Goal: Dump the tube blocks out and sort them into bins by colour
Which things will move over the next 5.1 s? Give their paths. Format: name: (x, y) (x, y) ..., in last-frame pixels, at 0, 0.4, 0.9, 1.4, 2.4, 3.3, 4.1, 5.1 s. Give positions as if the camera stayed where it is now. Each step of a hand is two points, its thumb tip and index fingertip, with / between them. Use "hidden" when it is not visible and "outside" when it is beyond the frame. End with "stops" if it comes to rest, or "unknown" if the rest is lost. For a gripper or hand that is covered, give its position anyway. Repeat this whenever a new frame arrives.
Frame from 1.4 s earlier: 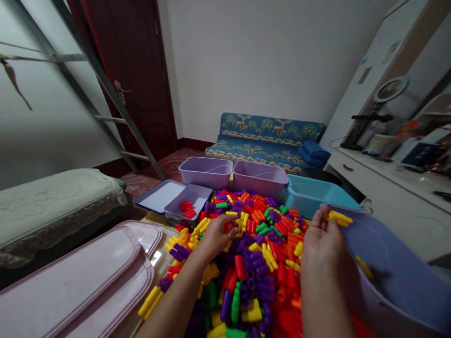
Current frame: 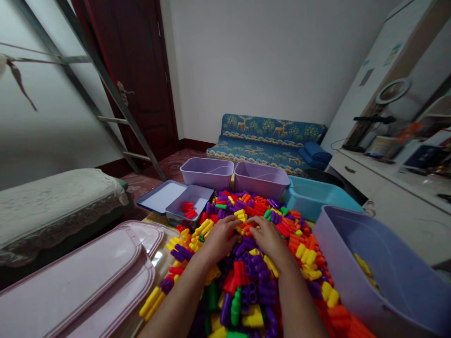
red tube block: hidden (243, 228) (244, 229) (244, 229) (253, 218) (251, 223) (253, 228) (240, 220)
left hand: (237, 236)/(245, 223) (233, 236)/(245, 223) (232, 234)/(243, 227) (231, 232)/(242, 225) (235, 216)/(235, 211) (224, 221)/(226, 213) (224, 227)/(229, 216) (246, 229)/(243, 213)
right hand: (251, 230)/(245, 224) (244, 236)/(242, 223) (244, 237)/(244, 228) (241, 237)/(241, 230) (246, 220)/(248, 212) (247, 226)/(246, 217) (255, 234)/(247, 224) (239, 218)/(244, 220)

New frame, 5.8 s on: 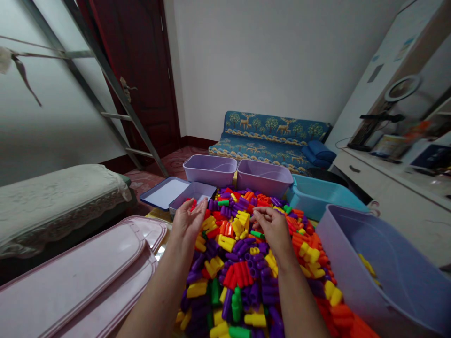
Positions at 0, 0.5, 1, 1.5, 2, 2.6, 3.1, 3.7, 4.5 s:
yellow three-tube block: (242, 220) (242, 220) (242, 220) (245, 220) (339, 211) hidden hidden hidden hidden
left hand: (196, 201)/(194, 198) (224, 209)/(225, 203) (236, 233)/(237, 217) (233, 225)/(241, 214) (242, 234)/(245, 220) (240, 233)/(245, 219) (241, 233)/(245, 221) (237, 234)/(244, 221) (235, 230)/(241, 218)
right hand: (254, 210)/(253, 212) (251, 216)/(250, 215) (244, 230)/(239, 213) (248, 226)/(247, 221) (325, 212)/(326, 212) (293, 209)/(292, 209) (274, 243)/(264, 231) (262, 225)/(254, 218) (266, 233)/(260, 225)

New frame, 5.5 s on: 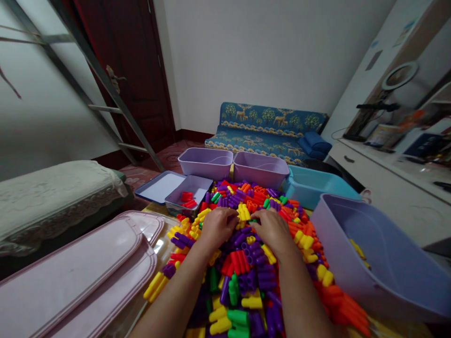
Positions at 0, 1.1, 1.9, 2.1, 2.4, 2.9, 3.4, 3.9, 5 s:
green tube block: (254, 222) (253, 223) (303, 170) hidden hidden hidden hidden hidden hidden
left hand: (237, 219)/(239, 216) (251, 226)/(260, 217) (295, 179)/(295, 163) (287, 186)/(290, 170) (251, 203)/(261, 195) (248, 218)/(255, 203) (249, 219)/(257, 204) (248, 213)/(255, 209) (245, 193)/(249, 179)
right hand: (253, 223)/(250, 217) (254, 224)/(252, 221) (298, 172)/(299, 169) (294, 176)/(296, 175) (275, 202)/(275, 198) (268, 216)/(268, 201) (256, 217)/(253, 205) (252, 213)/(254, 211) (257, 192)/(256, 186)

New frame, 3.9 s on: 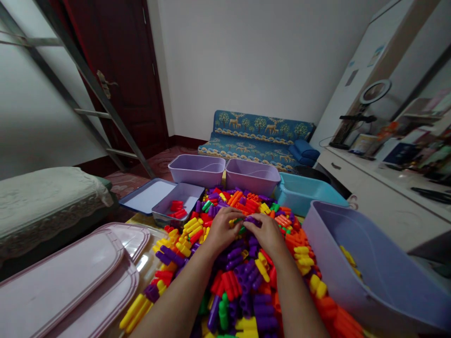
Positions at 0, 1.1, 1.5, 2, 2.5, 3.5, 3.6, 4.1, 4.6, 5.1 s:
left hand: (240, 222)/(247, 218) (237, 201)/(240, 187) (228, 220)/(236, 211) (230, 221)/(237, 212) (226, 215)/(231, 203) (233, 223)/(227, 210) (233, 226)/(229, 211) (232, 226)/(239, 203) (240, 222)/(242, 222) (241, 227)/(236, 217)
right hand: (244, 222)/(246, 221) (248, 200)/(248, 194) (245, 222)/(239, 211) (240, 223)/(234, 211) (243, 230)/(242, 217) (241, 227)/(243, 216) (239, 230)/(242, 214) (238, 225)/(243, 201) (249, 222)/(246, 219) (259, 219)/(262, 219)

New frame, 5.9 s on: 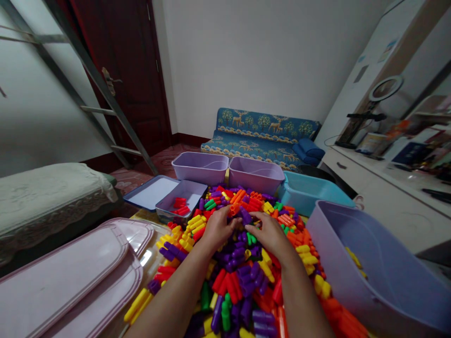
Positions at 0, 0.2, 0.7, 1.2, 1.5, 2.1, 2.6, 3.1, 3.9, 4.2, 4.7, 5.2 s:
left hand: (239, 218)/(236, 214) (237, 215)/(237, 217) (234, 210)/(237, 217) (232, 216)/(237, 209) (232, 218)/(237, 205) (241, 221)/(242, 212) (241, 221)/(242, 213) (241, 221)/(242, 213) (238, 219)/(240, 212) (233, 213)/(237, 209) (228, 232)/(238, 227) (234, 205)/(232, 213)
right hand: (248, 225)/(248, 214) (251, 225)/(246, 216) (253, 223)/(245, 211) (249, 222)/(241, 208) (252, 221)/(247, 210) (249, 222)/(243, 211) (262, 219)/(270, 204) (263, 221)/(262, 216) (251, 224)/(245, 212) (261, 222)/(258, 219) (245, 240)/(242, 221) (249, 211)/(248, 205)

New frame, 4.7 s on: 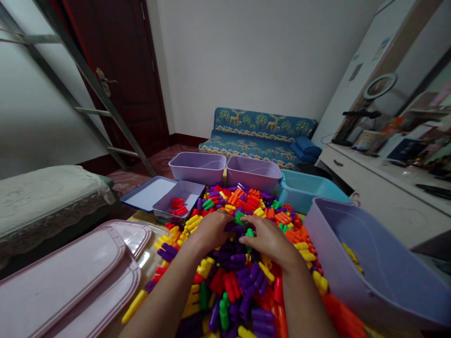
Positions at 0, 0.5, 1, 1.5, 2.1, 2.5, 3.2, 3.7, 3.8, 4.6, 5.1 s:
purple tube block: hidden hidden hidden hidden (240, 172) (240, 172) (240, 172) (249, 170) (250, 170) (262, 167) (265, 167)
left hand: (227, 231)/(236, 226) (232, 204)/(230, 212) (244, 178)/(243, 180) (242, 181)/(242, 184) (240, 189)/(241, 192) (239, 192)/(239, 197) (240, 192)/(240, 197) (240, 193)/(239, 199) (240, 193)/(239, 199) (245, 184)/(245, 190) (241, 164)/(243, 170)
right hand: (243, 238)/(240, 220) (247, 210)/(246, 204) (257, 181)/(256, 171) (257, 186)/(258, 176) (256, 191)/(258, 183) (256, 196)/(258, 185) (256, 180)/(252, 180) (239, 184)/(238, 179) (240, 184)/(239, 178) (261, 173)/(261, 171) (265, 173)/(264, 169)

